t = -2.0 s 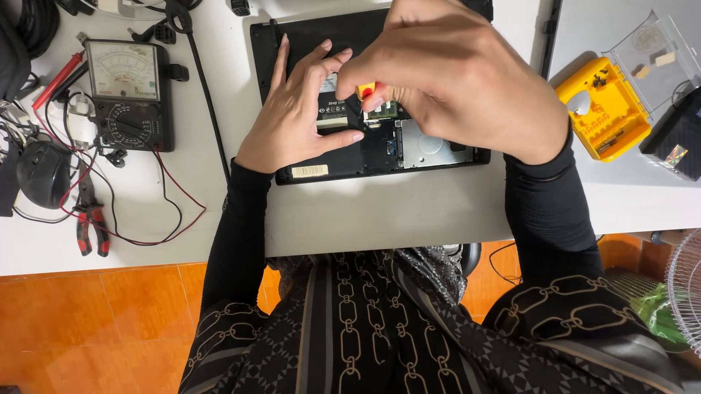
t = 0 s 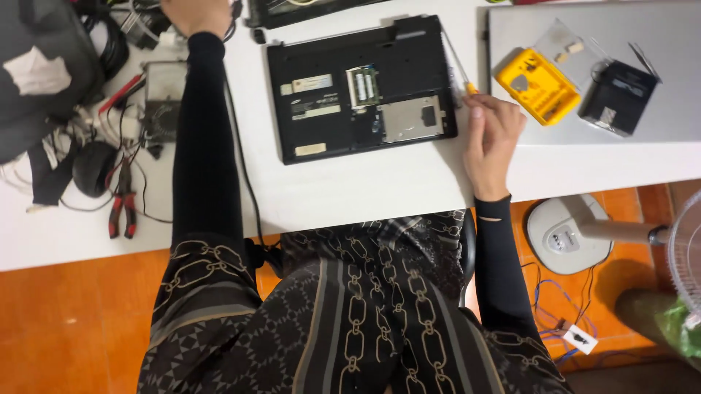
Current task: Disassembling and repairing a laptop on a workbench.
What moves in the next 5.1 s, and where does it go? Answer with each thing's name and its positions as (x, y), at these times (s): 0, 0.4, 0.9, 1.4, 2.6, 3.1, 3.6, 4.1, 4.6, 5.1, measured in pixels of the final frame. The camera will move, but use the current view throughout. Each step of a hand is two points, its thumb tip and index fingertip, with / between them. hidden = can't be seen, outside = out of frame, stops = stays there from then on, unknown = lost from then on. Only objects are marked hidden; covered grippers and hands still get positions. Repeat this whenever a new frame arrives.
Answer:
black hair dryer: hidden outside (457, 12) (505, 72) outside outside (409, 52) (268, 73) (263, 21) (441, 102)
right hand: (475, 111)/(466, 100) (429, 92)/(440, 56) (472, 62)/(510, 16) (513, 124)/(539, 102) (316, 31)/outside (442, 0)/outside (434, 104)/(456, 58) (325, 116)/(335, 63) (313, 72)/(329, 2) (451, 152)/(485, 125)

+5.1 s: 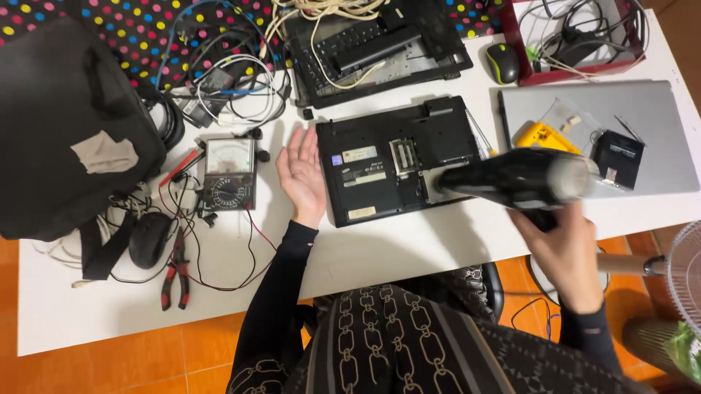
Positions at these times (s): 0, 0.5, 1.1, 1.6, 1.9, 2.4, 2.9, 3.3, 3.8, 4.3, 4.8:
black hair dryer: (520, 181) (553, 124) (424, 102) (279, 76) (278, 45) (283, 65) (278, 88) (274, 63) stops
black L-shaped laptop cover panel: (433, 31) (433, 31) (433, 31) (433, 31) (433, 31) (433, 31) (440, 36) (447, 41) (454, 47) (444, 27) (467, 32)
left hand: (282, 151)/(301, 125) (341, 156)/(330, 131) (436, 193)/(419, 178) (294, 113)/(287, 118) (294, 99)/(290, 111) (293, 100)/(278, 110) (289, 113)/(269, 121) (333, 128)/(326, 119) (339, 134)/(324, 117) (340, 131)/(326, 115) (346, 132)/(337, 112)
right hand: (511, 218)/(541, 195) (534, 158)/(568, 160) (440, 139)/(438, 123) (481, 159)/(474, 140) (530, 168)/(526, 151) (529, 180)/(527, 165) (520, 184)/(514, 170) (514, 186)/(510, 172) (451, 67)/(479, 35) (448, 59)/(476, 40) (509, 51)/(500, 66)

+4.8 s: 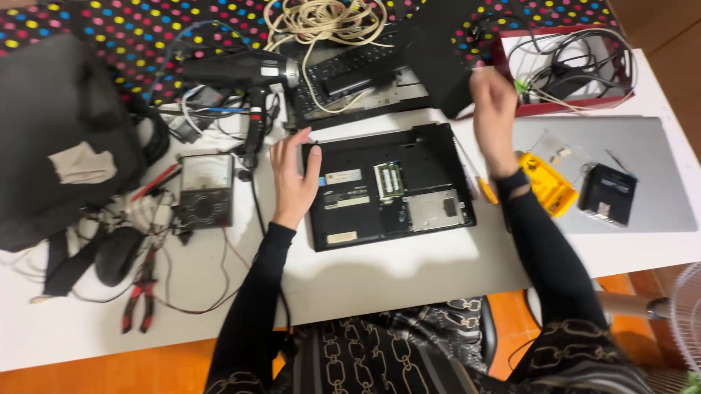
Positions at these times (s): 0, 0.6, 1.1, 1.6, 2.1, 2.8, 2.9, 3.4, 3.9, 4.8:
black L-shaped laptop cover panel: (440, 57) (407, 130) (410, 123) (431, 129) (438, 172) (416, 185) (416, 184) (412, 183) stops
left hand: (317, 150)/(308, 131) (357, 164)/(358, 151) (360, 170)/(356, 164) (376, 184)/(368, 165) (410, 239)/(373, 165) (409, 243)/(373, 169) (408, 243)/(373, 169) (407, 242)/(376, 169) (410, 241)/(376, 167) (411, 229)/(400, 176)
right hand: (478, 78)/(470, 92) (443, 159)/(424, 161) (444, 153)/(432, 158) (460, 151)/(450, 154) (484, 186)/(478, 187) (467, 201)/(463, 192) (467, 200)/(463, 192) (464, 201)/(463, 199) (460, 199)/(463, 194) (456, 201)/(460, 191)

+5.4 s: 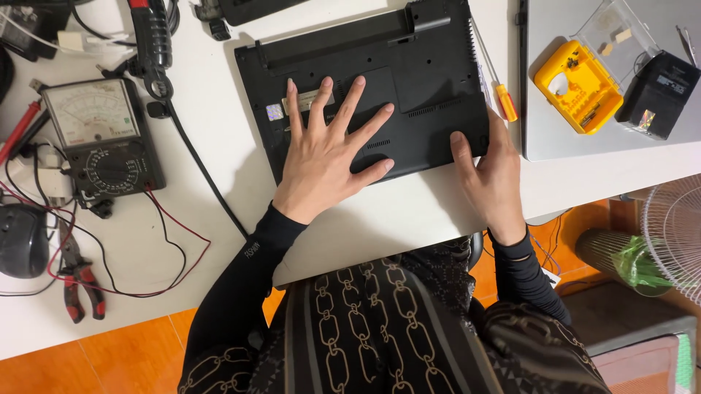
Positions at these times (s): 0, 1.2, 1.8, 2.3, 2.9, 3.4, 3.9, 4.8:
black L-shaped laptop cover panel: (405, 129) (398, 127) (397, 138) (399, 135) (397, 137) (393, 134) (396, 134) (390, 139)
left hand: (392, 163)/(392, 108) (392, 148)/(384, 113) (393, 173)/(378, 124) (401, 182)/(384, 127) (400, 176)/(386, 123) (397, 170)/(383, 121) (396, 170)/(392, 114) (398, 169)/(389, 108)
right hand: (456, 134)/(483, 98) (438, 137)/(475, 105) (432, 149)/(465, 121) (429, 151)/(463, 120) (429, 149)/(464, 116) (438, 152)/(461, 120) (430, 161)/(461, 124) (412, 167)/(460, 120)

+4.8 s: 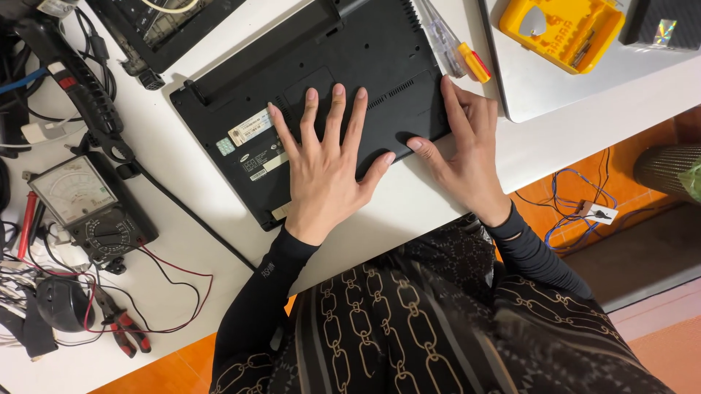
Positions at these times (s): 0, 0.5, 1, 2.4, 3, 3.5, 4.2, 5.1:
black L-shaped laptop cover panel: (372, 123) (371, 120) (370, 115) (362, 122) (364, 128) (356, 130) (363, 120) (364, 121)
left hand: (388, 153)/(360, 92) (387, 152)/(370, 98) (401, 143)/(368, 92) (398, 134)/(378, 83) (367, 142)/(358, 91) (354, 162)/(324, 99) (359, 153)/(336, 97) (359, 158)/(319, 93)
right hand: (406, 145)/(447, 79) (419, 134)/(448, 81) (428, 125)/(441, 84) (426, 124)/(431, 97) (407, 131)/(431, 86) (388, 146)/(434, 84) (369, 145)/(435, 90) (447, 138)/(462, 105)

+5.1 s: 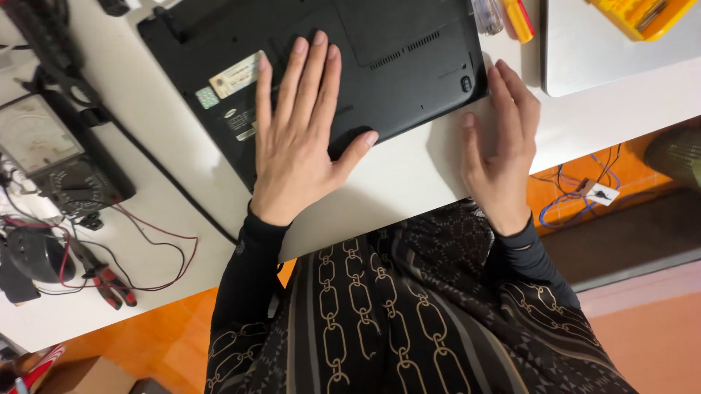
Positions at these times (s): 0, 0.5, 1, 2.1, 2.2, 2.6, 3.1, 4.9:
black L-shaped laptop cover panel: (378, 88) (382, 84) (385, 78) (337, 113) (335, 115) (340, 121) (374, 89) (374, 89)
left hand: (370, 130)/(328, 51) (386, 128)/(328, 51) (343, 123)/(331, 74) (289, 71)/(243, 2) (288, 72)/(244, 3) (288, 69)/outside (189, 35)/(198, 36) (427, 5)/outside
right hand: (471, 113)/(494, 74) (484, 113)/(496, 79) (483, 117)/(500, 80) (312, 119)/(289, 41) (311, 119)/(288, 41) (309, 121)/(290, 37) outside unknown

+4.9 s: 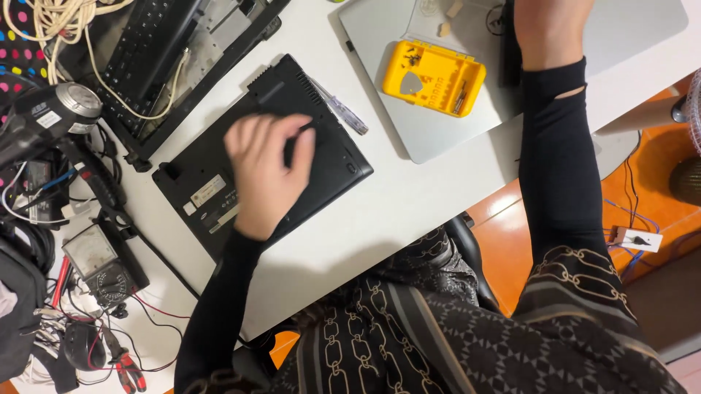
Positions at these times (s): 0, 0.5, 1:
left hand: (310, 133)/(304, 122) (401, 77)/(400, 74) (397, 73)/(398, 57)

